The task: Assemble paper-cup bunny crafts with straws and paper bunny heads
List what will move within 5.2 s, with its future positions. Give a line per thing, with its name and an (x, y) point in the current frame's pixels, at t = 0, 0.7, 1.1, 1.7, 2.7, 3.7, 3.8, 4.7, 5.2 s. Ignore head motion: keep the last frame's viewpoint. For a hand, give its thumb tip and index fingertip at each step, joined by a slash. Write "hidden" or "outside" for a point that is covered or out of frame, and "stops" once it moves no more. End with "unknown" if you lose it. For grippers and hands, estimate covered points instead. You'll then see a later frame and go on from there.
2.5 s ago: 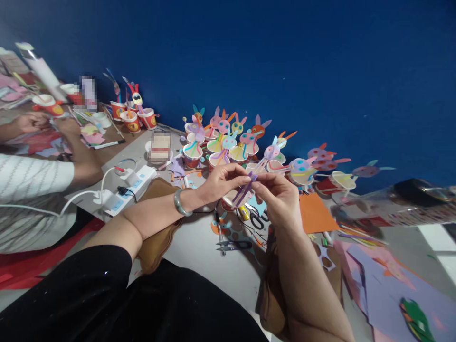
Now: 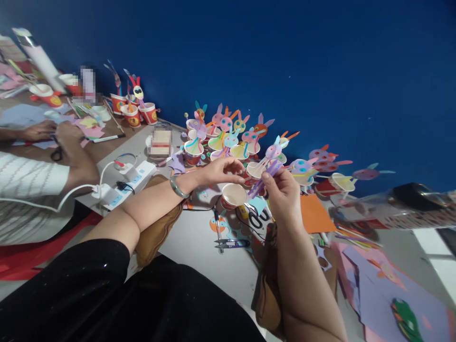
purple straw assembly: (264, 181) (260, 179) (260, 183) (255, 192) (257, 179) (256, 180) (257, 181) (246, 175) (242, 168)
left hand: (247, 185)/(243, 173) (254, 189)/(249, 187) (250, 198)/(243, 202) (255, 201)/(241, 189) (257, 188)/(251, 187) (257, 188)/(247, 190) (257, 190)/(247, 190) (255, 179)/(241, 187) (249, 172)/(243, 176)
right hand: (260, 171)/(265, 176) (253, 174)/(259, 183) (250, 182)/(255, 189) (250, 187)/(249, 190) (249, 177)/(254, 184) (252, 177)/(253, 182) (252, 177)/(254, 183) (245, 177)/(252, 177) (234, 186)/(240, 189)

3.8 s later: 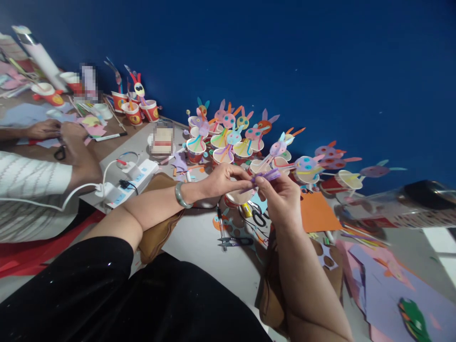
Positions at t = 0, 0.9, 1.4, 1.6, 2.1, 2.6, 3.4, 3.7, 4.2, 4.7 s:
purple straw assembly: (261, 179) (249, 173) (246, 165) (244, 167) (243, 166) (246, 181) (251, 184) (250, 183) (252, 192) (255, 181)
left hand: (261, 188)/(251, 188) (259, 177)/(245, 185) (253, 169)/(247, 174) (255, 170)/(244, 174) (250, 168)/(243, 174) (255, 188)/(247, 191) (259, 193)/(251, 197) (258, 191)/(250, 198) (257, 201)/(251, 209) (260, 184)/(247, 200)
right hand: (256, 175)/(258, 181) (249, 175)/(256, 175) (238, 184)/(244, 187) (242, 183)/(245, 177) (246, 183)/(243, 173) (252, 189)/(247, 190) (255, 185)/(257, 185) (252, 183)/(255, 184) (255, 196)/(244, 186) (256, 178)/(251, 178)

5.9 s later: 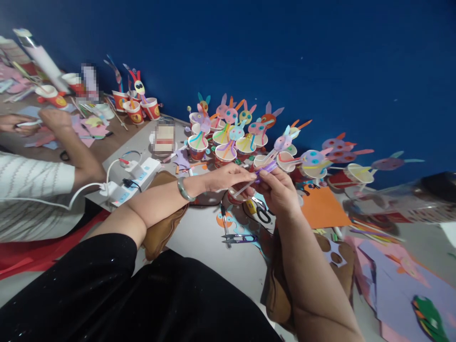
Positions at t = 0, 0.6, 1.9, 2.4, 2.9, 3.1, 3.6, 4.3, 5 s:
purple straw assembly: (259, 177) (258, 175) (258, 174) (259, 173) (261, 173) (260, 168) stops
red paper cup: (237, 195) (237, 195) (237, 195) (237, 195) (237, 195) (237, 195) (237, 195) (241, 189) (247, 179)
left hand: (263, 177)/(252, 192) (250, 182)/(249, 190) (255, 183)/(252, 189) (251, 181)/(247, 188) (260, 181)/(251, 183) (257, 175)/(248, 179) (259, 167)/(249, 178) (234, 202)/(242, 185) (246, 191)/(248, 172)
right hand: (257, 169)/(255, 170) (257, 170)/(254, 170) (256, 170)/(255, 171) (255, 170)/(254, 172) (253, 171)/(253, 169) (252, 170)/(254, 167) (249, 174)/(253, 171) (251, 175)/(252, 174) (253, 174)/(251, 173)

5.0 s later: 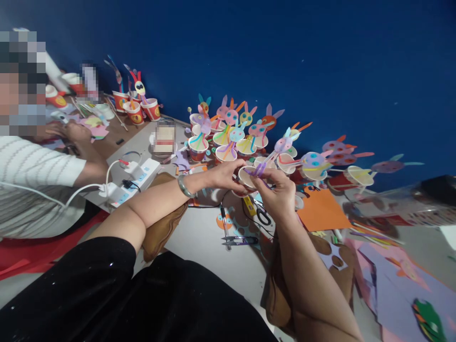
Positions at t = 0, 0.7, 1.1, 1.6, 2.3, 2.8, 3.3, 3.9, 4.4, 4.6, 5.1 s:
purple straw assembly: (258, 171) (261, 172) (260, 173) (262, 171) (264, 168) (261, 169) (251, 171) (247, 172) (246, 173) (244, 171) (240, 168)
red paper cup: (248, 181) (249, 180) (248, 181) (253, 180) (245, 183) (241, 184) (236, 191) (233, 192) (231, 193) (232, 192) (233, 189)
left hand: (247, 193)/(249, 173) (252, 194)/(252, 174) (253, 195)/(251, 176) (253, 195)/(253, 171) (252, 165)/(242, 166) (243, 165)/(242, 168) (257, 175)/(248, 175) (259, 170)/(247, 172) (253, 184)/(245, 177) (249, 179)/(240, 176) (251, 175)/(236, 170)
right hand: (254, 176)/(252, 174) (255, 173)/(253, 173) (253, 174)/(253, 173) (256, 174)/(255, 173) (254, 171)/(253, 170) (249, 174)/(249, 179) (242, 182)/(245, 188) (240, 183)/(243, 188) (237, 182)/(242, 190) (236, 183)/(241, 186) (227, 195)/(235, 176)

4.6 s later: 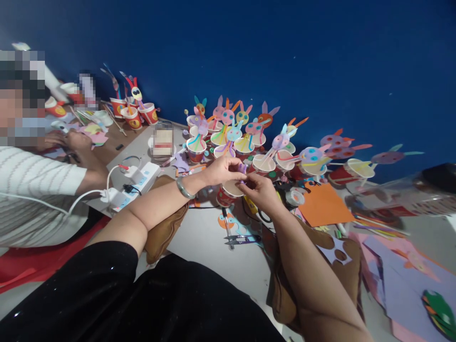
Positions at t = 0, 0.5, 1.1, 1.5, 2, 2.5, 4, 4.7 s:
red paper cup: (230, 191) (232, 188) (236, 186) (238, 184) (243, 181) stops
left hand: (248, 178)/(239, 175) (249, 173)/(235, 169) (243, 178)/(241, 176) (243, 176)/(239, 174) (244, 178)/(243, 179) (244, 178)/(243, 180) (247, 166)/(244, 171) (248, 172)/(246, 174)
right hand: (235, 182)/(240, 185) (227, 195)/(234, 175) (232, 191)/(237, 172) (231, 190)/(240, 168) (239, 188)/(242, 168) (238, 186)/(240, 164) (237, 186)/(241, 172) (239, 187)/(243, 170)

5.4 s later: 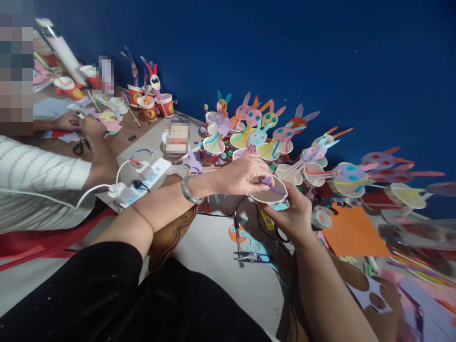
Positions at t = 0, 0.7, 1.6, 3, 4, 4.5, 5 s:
purple straw assembly: (268, 182) (268, 182) (269, 183) (258, 190) (247, 179) stops
red paper cup: (269, 192) (270, 191) (270, 192) (250, 196) (242, 191) stops
left hand: (271, 186)/(270, 190) (272, 186)/(271, 189) (273, 185)/(268, 190) (253, 190)/(249, 195) (245, 187)/(250, 187) (249, 187)/(251, 184) (250, 189)/(252, 186)
right hand: (259, 199)/(268, 180) (260, 199)/(269, 181) (261, 198)/(269, 180) (251, 201)/(256, 183) unknown

